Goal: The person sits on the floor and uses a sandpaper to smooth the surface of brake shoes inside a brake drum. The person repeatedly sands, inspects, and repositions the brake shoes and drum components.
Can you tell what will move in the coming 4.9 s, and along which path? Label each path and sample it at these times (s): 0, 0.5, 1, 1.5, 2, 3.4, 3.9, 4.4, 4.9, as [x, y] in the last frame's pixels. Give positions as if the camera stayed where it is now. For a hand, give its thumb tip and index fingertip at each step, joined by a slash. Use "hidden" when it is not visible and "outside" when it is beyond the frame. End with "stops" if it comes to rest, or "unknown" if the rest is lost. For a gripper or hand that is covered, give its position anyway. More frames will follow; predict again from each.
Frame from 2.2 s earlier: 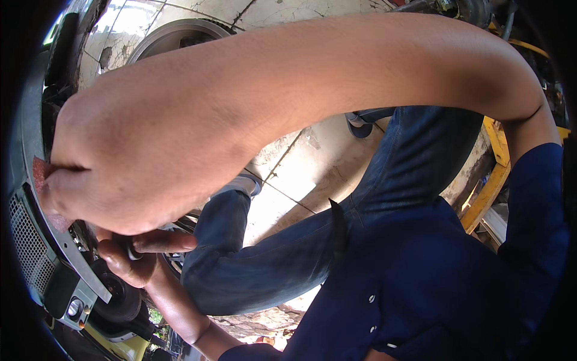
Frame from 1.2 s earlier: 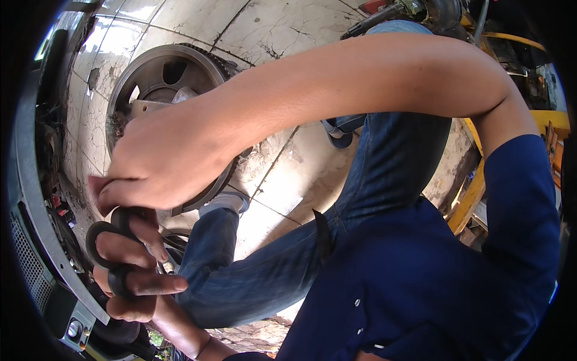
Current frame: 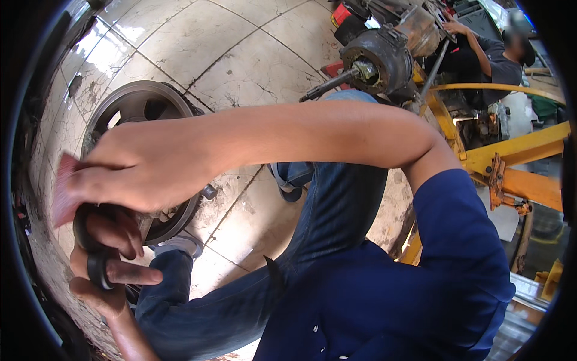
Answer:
red sandpaper sheet with grey back: [65, 190] [109, 163] [130, 129] [138, 150] hidden [131, 142] stops
dark rubber bushing: [99, 270] [125, 248] [137, 223] [147, 209] [144, 205] [53, 183] [60, 169] [87, 167] [76, 174]
dark rubber bushing: [88, 227] [81, 243] [99, 212] [110, 205] [101, 196] [90, 128] [99, 96] [131, 99] [126, 107]
dark rubber bushing: [113, 215] [94, 211] [80, 207] [96, 200] [98, 199] [67, 172] [95, 114] [128, 93] [124, 102]
left hand: [69, 312]/[156, 283] [141, 274]/[164, 263] [162, 242]/[156, 229] [164, 234]/[157, 201] [159, 229]/[141, 221] [67, 166]/[63, 132] [67, 152]/[71, 125] [86, 168]/[101, 149] [78, 180]/[88, 149]
right hand: [87, 191]/[128, 206] [98, 179]/[121, 196] [136, 143]/[111, 144] [126, 143]/[93, 136] [129, 192]/[96, 182] [98, 148]/[97, 131] [100, 122]/[98, 104] [143, 98]/[124, 93] [139, 104]/[123, 97]

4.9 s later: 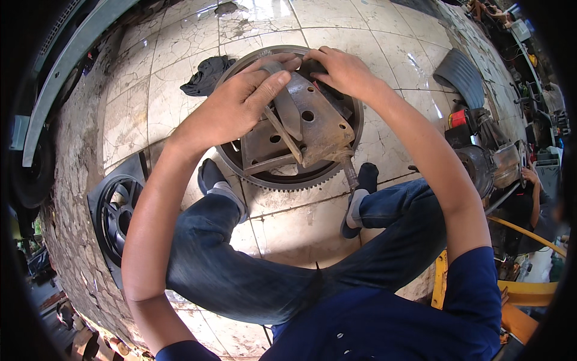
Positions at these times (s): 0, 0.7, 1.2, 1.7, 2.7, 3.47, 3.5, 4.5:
red sandpaper sheet with grey back: [336, 100] [336, 100] [336, 100] [336, 100] [336, 100] hidden hidden [349, 64]
dark rubber bushing: [272, 69] [283, 80] [282, 73] [299, 80] [324, 144] [319, 95] [320, 93] [311, 81]
dark rubber bushing: hidden hidden hidden hidden hidden [296, 100] [296, 97] [286, 92]
left hand: [287, 76]/[293, 67] [290, 86]/[298, 78] [291, 82]/[297, 74] [302, 93]/[310, 103] [323, 198]/[309, 178] [327, 111]/[312, 78] [326, 104]/[312, 75] [317, 89]/[311, 68]
right hand: [318, 76]/[310, 59] [318, 68]/[309, 54] [321, 73]/[305, 55] [327, 95]/[295, 45] [315, 167]/[310, 131] [319, 117]/[315, 78] [317, 114]/[313, 74] [371, 79]/[372, 71]

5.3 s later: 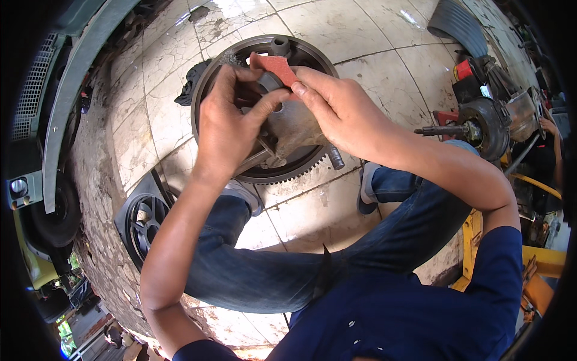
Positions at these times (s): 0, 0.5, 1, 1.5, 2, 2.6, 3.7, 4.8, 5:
red sandpaper sheet with grey back: [276, 69] [299, 74] [312, 78] [314, 83] [317, 90] stops
dark rubber bushing: [270, 83] [264, 81] [240, 87] [276, 101] [352, 171] [350, 165] [357, 178] [347, 167] [345, 166]
dark rubber bushing: [247, 94] hidden hidden hidden hidden [316, 154] [262, 110] [303, 164] [317, 199]
left hand: [278, 92]/[252, 79] [271, 100]/[259, 67] [237, 91]/[236, 74] [290, 104]/[275, 80] [296, 131]/[299, 108] [322, 162]/[320, 139] [256, 107]/[278, 95] [303, 174]/[315, 158] [321, 208]/[328, 197]
right hand: [299, 90]/[291, 86] [323, 77]/[308, 64] [334, 110]/[314, 87] [297, 127]/[274, 98] [346, 185]/[346, 159] [331, 174]/[329, 141] [355, 187]/[355, 163] [352, 166]/[350, 158] [351, 165]/[350, 157]

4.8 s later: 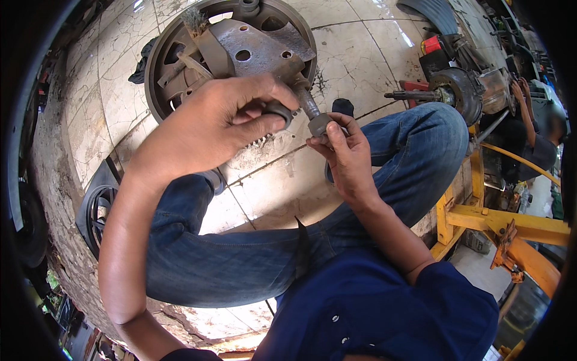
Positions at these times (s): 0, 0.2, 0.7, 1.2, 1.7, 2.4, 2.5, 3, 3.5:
dark rubber bushing: [321, 125] [319, 124] [314, 113] [315, 111] [313, 111] [318, 118] [319, 119] [316, 118] [311, 112]
dark rubber bushing: [277, 116] [293, 158] [303, 169] [303, 167] [252, 94] hidden hidden hidden hidden
left hand: [277, 126]/[289, 109] [299, 168]/[306, 155] [309, 179]/[315, 167] [311, 173]/[315, 162] [271, 94]/[264, 84] [258, 98]/[259, 83] [256, 95]/[260, 84] [273, 73]/[280, 64] [285, 68]/[294, 42]
right hand: [328, 123]/[322, 117] [327, 121]/[323, 116] [317, 115]/[322, 103] [304, 120]/[318, 105] [304, 121]/[318, 102] [306, 126]/[321, 109] [306, 129]/[324, 110] [301, 128]/[321, 110] [301, 123]/[317, 101]

